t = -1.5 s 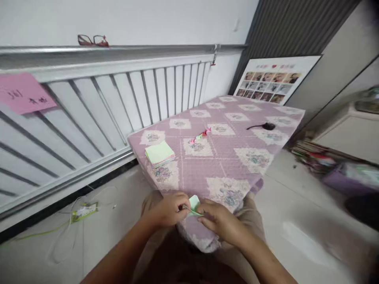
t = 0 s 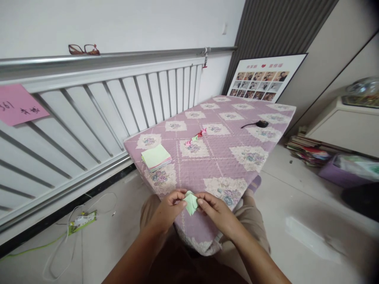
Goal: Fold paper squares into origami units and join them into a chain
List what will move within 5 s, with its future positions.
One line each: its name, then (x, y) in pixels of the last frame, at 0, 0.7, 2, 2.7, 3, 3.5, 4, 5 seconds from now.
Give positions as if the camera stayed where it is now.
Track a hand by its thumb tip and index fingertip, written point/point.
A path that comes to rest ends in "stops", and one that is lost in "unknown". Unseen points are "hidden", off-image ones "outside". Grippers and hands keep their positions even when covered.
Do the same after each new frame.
light green origami piece: (191, 203) (190, 205) (187, 198) (188, 200) (191, 206) (192, 209) (193, 203) (197, 207)
left hand: (187, 203)/(187, 203) (187, 209)/(189, 205) (190, 203)/(191, 200) (190, 206)/(192, 202) (191, 214)/(193, 212) (187, 218)/(192, 218) (187, 208)/(189, 207) (196, 215)/(198, 217)
right hand: (197, 200)/(192, 199) (196, 203)/(194, 208) (196, 208)/(195, 208) (202, 198)/(198, 198) (195, 206)/(192, 202) (196, 220)/(197, 221) (196, 206)/(198, 211) (200, 196)/(203, 206)

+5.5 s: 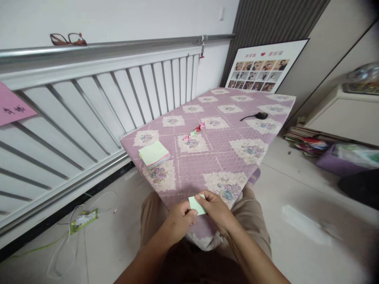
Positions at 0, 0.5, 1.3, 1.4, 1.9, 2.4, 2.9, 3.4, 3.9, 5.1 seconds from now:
left hand: (196, 212)/(198, 213) (189, 204)/(189, 197) (191, 200)/(191, 199) (191, 200)/(191, 199) (190, 201)/(191, 203) (191, 205)/(190, 205) (190, 207)/(193, 205) (189, 209)/(193, 205) (188, 209)/(191, 203) (193, 204)/(191, 198)
right hand: (196, 195)/(199, 203) (199, 198)/(199, 200) (201, 202)/(200, 198) (202, 202)/(201, 200) (201, 204)/(201, 208) (201, 207)/(199, 206) (206, 212)/(199, 204) (199, 213)/(194, 205) (192, 222)/(193, 209) (200, 218)/(194, 206)

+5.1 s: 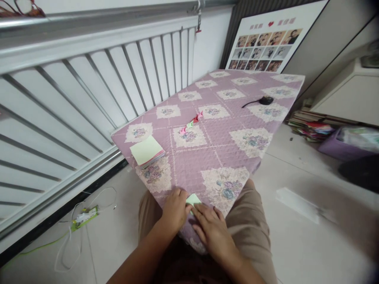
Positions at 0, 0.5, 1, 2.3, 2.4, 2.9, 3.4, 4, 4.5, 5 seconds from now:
light green origami piece: (193, 201) (192, 204) (192, 205) (191, 208) (191, 208) (190, 208) (194, 209) (190, 208) (189, 210) (188, 206)
left hand: (189, 205)/(188, 198) (189, 205)/(187, 199) (189, 206)/(188, 205) (185, 211)/(183, 215) (185, 210)/(183, 214) (185, 209)/(182, 213) (191, 214)/(196, 211) (181, 224)/(188, 212) (183, 216)/(186, 212) (184, 209)/(187, 209)
right hand: (196, 221)/(190, 208) (198, 203)/(197, 199) (197, 205)/(194, 201) (197, 208)/(198, 212) (196, 207)/(199, 211) (195, 205)/(201, 212) (198, 204)/(200, 208) (193, 226)/(188, 213) (193, 214)/(189, 208) (191, 208)/(191, 211)

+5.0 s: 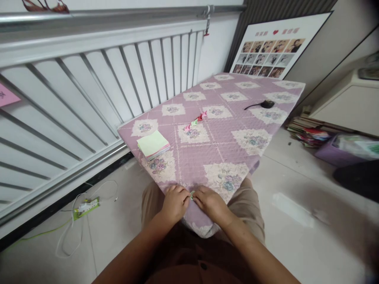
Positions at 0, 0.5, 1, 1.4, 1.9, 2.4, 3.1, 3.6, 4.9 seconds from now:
light green origami piece: (192, 195) (195, 191) (196, 198) (194, 200) (194, 199) (196, 200) (197, 203) (193, 201) (192, 201)
left hand: (188, 198)/(191, 197) (191, 199)/(196, 190) (193, 202)/(195, 205) (189, 202)/(190, 202) (193, 202)/(191, 206) (195, 205)/(194, 211) (193, 199)/(195, 200) (189, 198)/(192, 196) (187, 203)/(186, 205)
right hand: (195, 197)/(195, 199) (200, 192)/(199, 195) (201, 194)/(201, 195) (198, 205)/(197, 207) (197, 197)/(197, 193) (199, 191)/(202, 201) (203, 196)/(201, 197) (198, 201)/(198, 200) (197, 204)/(195, 205)

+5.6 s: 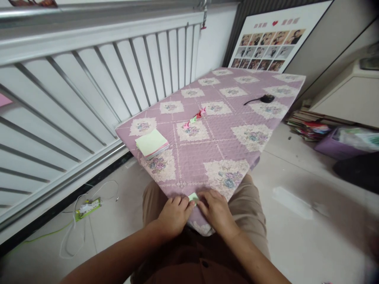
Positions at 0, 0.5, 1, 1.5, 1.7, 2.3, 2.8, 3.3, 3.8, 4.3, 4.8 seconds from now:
light green origami piece: (193, 197) (193, 198) (194, 200) (198, 200) (198, 201) (198, 200) (197, 200) (199, 201) (198, 205) (200, 197) (201, 194)
left hand: (187, 213)/(195, 202) (191, 201)/(189, 196) (190, 200)/(191, 197) (195, 200)/(194, 202) (196, 205)/(195, 207) (194, 200)/(192, 204) (193, 198)/(190, 200) (193, 199)/(193, 201) (194, 204)/(195, 204) (191, 197)/(192, 198) (190, 193)/(191, 193)
right hand: (199, 200)/(198, 197) (198, 198)/(198, 196) (197, 201)/(196, 200) (201, 201)/(199, 200) (202, 205)/(200, 205) (202, 198)/(206, 204) (201, 197)/(206, 203) (204, 202)/(204, 201) (202, 203)/(202, 204) (209, 197)/(208, 201) (211, 193)/(210, 196)

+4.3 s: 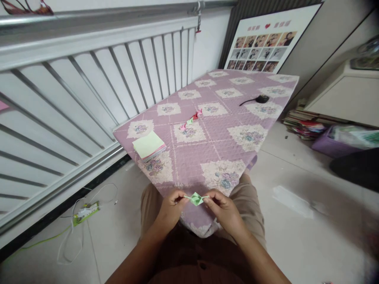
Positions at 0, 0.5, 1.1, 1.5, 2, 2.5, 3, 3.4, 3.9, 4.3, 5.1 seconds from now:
light green origami piece: (196, 199) (196, 195) (194, 198) (190, 199) (194, 198) (195, 186) (187, 139) (180, 131) (179, 132) stops
left hand: (187, 198)/(188, 200) (186, 195)/(187, 194) (187, 199)/(190, 200) (186, 199)/(190, 196) (186, 201)/(190, 195) (185, 190)/(188, 189) (183, 143)/(184, 142) (178, 134)/(176, 134) unknown
right hand: (205, 198)/(204, 202) (206, 194)/(206, 197) (200, 199)/(196, 196) (194, 195)/(191, 194) (210, 188)/(208, 187) (219, 168)/(216, 166) (217, 157)/(216, 155) stops

